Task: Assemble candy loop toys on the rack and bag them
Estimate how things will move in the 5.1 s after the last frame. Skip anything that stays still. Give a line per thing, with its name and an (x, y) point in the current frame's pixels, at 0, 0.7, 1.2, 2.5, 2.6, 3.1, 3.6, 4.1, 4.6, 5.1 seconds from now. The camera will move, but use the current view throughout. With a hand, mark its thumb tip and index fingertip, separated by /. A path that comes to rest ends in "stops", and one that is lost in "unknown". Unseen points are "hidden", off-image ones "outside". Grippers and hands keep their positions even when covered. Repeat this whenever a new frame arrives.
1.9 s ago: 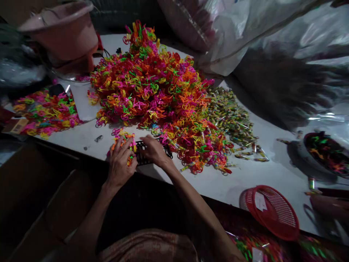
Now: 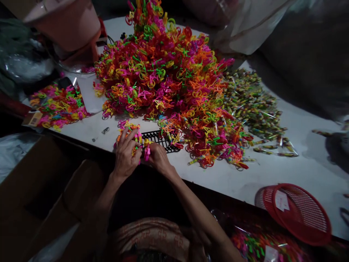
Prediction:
pink candy loop toy: (147, 151) (140, 153) (140, 153) (138, 152) (139, 152) (139, 152) (137, 151) (137, 150) (134, 153) (134, 152)
left hand: (139, 147)/(141, 148) (123, 139)/(131, 127) (130, 148)/(135, 141) (137, 142)/(138, 143) (136, 144)/(138, 146) (133, 142)/(136, 145) (133, 143)/(135, 139) (132, 141)/(133, 143) (132, 143)/(133, 147) (128, 144)/(130, 142)
right hand: (144, 154)/(144, 156) (175, 141)/(175, 136) (144, 147)/(143, 149) (150, 148)/(148, 144) (150, 149)/(148, 144) (141, 146)/(137, 143) (140, 146)/(137, 140) (139, 144)/(134, 144) (136, 147)/(132, 145) (137, 148)/(132, 140)

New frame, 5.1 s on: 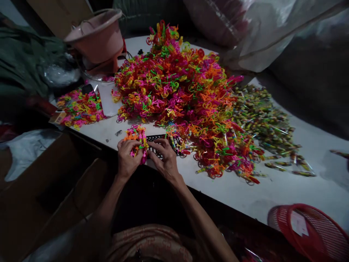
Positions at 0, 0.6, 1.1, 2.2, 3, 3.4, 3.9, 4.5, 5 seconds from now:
orange and pink candy loop toy: hidden hidden (169, 136) (164, 136) (161, 132) (161, 131) (162, 133) (161, 133) (156, 134)
left hand: (140, 147)/(142, 145) (136, 149)/(138, 146) (130, 147)/(135, 143) (149, 145)/(152, 132) stops
right hand: (148, 151)/(144, 144) (142, 150)/(138, 151) (168, 144)/(165, 145) (158, 143)/(161, 141) (158, 139)/(157, 138) (158, 138)/(159, 137) (158, 140)/(159, 140) (160, 139)/(161, 138) (150, 137)/(153, 138)

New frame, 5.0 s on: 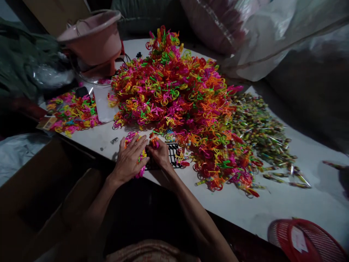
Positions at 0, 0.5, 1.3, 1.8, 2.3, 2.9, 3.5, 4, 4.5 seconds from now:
black plastic rack: (158, 156) (159, 158) (158, 162) (157, 161) (161, 156) (161, 158) (162, 162) (162, 167) (164, 166)
yellow and red candy loop toy: hidden (183, 159) (174, 169) (176, 168) (165, 173) (155, 177) (156, 183) stops
orange and red candy loop toy: hidden hidden (184, 155) (184, 155) (184, 155) (184, 155) (184, 152) (170, 157) (167, 156)
left hand: (147, 156)/(150, 140) (149, 157)/(154, 145) (150, 160)/(154, 148) (150, 160)/(155, 148) (150, 160)/(154, 148) (153, 162)/(156, 150) (155, 162)/(155, 145) (156, 165)/(158, 150) (156, 167)/(158, 151)
right hand: (148, 146)/(151, 147) (181, 155)/(176, 152) (164, 164)/(166, 166) (162, 163)/(167, 166) (153, 170)/(154, 172) (151, 173)/(150, 173) (176, 156)/(180, 161) (178, 161)/(177, 160) unknown

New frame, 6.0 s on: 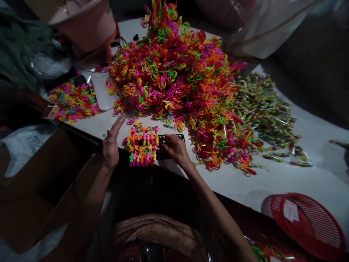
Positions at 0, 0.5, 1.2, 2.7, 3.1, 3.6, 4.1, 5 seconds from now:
black plastic rack: (161, 147) (160, 143) (163, 145) (167, 141) (167, 143) (164, 148) stops
orange candy loop toy: hidden hidden (187, 157) (167, 151) (157, 161) stops
green candy loop toy: hidden hidden hidden hidden hidden (194, 149) (172, 137) (158, 142)
left hand: (115, 134)/(130, 117) (152, 143)/(157, 131) (152, 149)/(157, 137) (155, 148)/(157, 138) (158, 150)/(160, 136) (156, 151)/(157, 134) (156, 151)/(156, 132) (156, 151)/(160, 135)
right hand: (161, 145)/(158, 138) (160, 143)/(156, 135) (180, 169)/(176, 162) (157, 153)/(159, 155) (162, 159)/(158, 155) (194, 147)/(192, 146) (166, 147)/(169, 146) (163, 144)/(160, 140)

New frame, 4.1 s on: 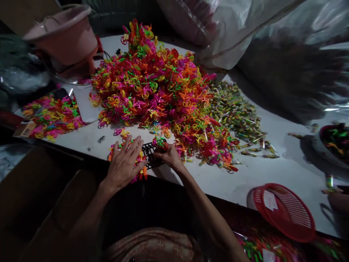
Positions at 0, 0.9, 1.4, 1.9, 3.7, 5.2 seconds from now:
black plastic rack: (148, 156) (151, 155) (154, 155) (153, 151) (156, 156) (157, 154)
green candy loop toy: (160, 143) (147, 149) hidden hidden hidden hidden
pink and orange candy loop toy: hidden (177, 157) (176, 158) (157, 158) (149, 171) (149, 171)
left hand: (144, 159)/(143, 140) (144, 159)/(147, 143) (145, 158)/(149, 143) (145, 158)/(148, 143) (147, 160)/(151, 146) (148, 161)/(153, 146)
right hand: (154, 154)/(157, 152) (152, 150)/(148, 147) (177, 162)/(178, 163) (149, 162)/(152, 164) (151, 146)/(153, 148) (151, 168)/(154, 170)

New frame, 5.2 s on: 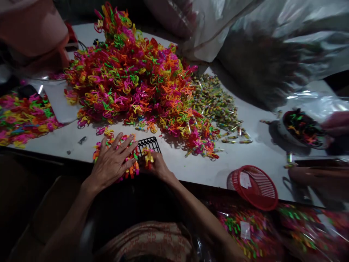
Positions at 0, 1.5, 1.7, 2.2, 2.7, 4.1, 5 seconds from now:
yellow candy loop toy: (148, 156) (142, 166) (142, 166) (142, 166) (142, 166) hidden hidden
orange loop toy with candy stick: hidden (153, 153) (153, 158) (155, 150) (149, 142) hidden hidden
pink and red candy loop toy: hidden hidden hidden hidden hidden (196, 146) (157, 154)
left hand: (134, 158)/(138, 142) (141, 155)/(142, 140) (141, 155)/(142, 141) (141, 155)/(143, 140) (141, 155)/(143, 140) (139, 156)/(144, 140) (143, 154)/(145, 138)
right hand: (139, 164)/(142, 165) (152, 157)/(156, 157) (165, 158)/(167, 156) (166, 151)/(164, 154) (158, 147)/(154, 147) (202, 148)/(203, 155) (148, 157)/(152, 158)

